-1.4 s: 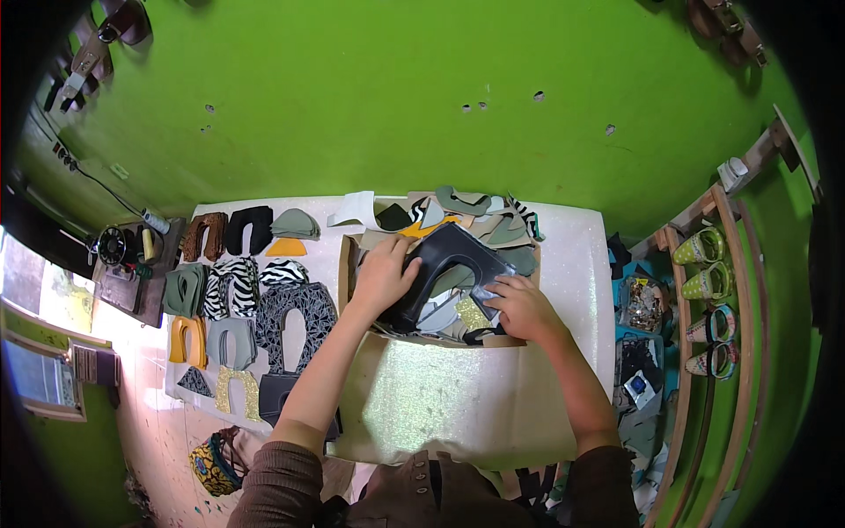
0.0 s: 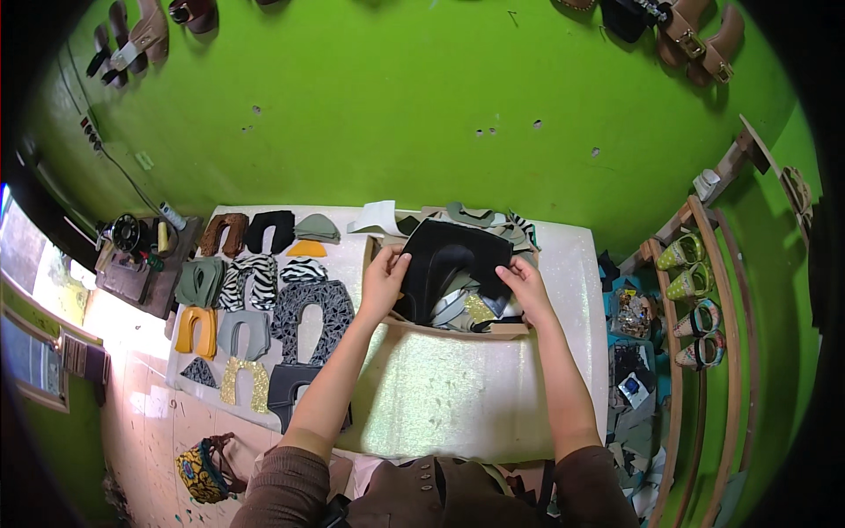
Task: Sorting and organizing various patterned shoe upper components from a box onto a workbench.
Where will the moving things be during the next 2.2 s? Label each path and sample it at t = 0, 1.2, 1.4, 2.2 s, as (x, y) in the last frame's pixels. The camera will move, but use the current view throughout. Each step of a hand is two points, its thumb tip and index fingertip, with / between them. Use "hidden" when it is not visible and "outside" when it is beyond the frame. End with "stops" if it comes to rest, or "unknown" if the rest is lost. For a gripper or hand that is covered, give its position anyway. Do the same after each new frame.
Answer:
black U-shaped leather shoe upper: (453, 249) (320, 368) (323, 370) (320, 375)
left hand: (407, 256)/(408, 252) (287, 386)/(292, 379) (289, 390)/(295, 383) (286, 398)/(286, 388)
right hand: (497, 268)/(497, 267) (353, 387)/(353, 381) (355, 390)/(357, 380) (354, 398)/(363, 385)

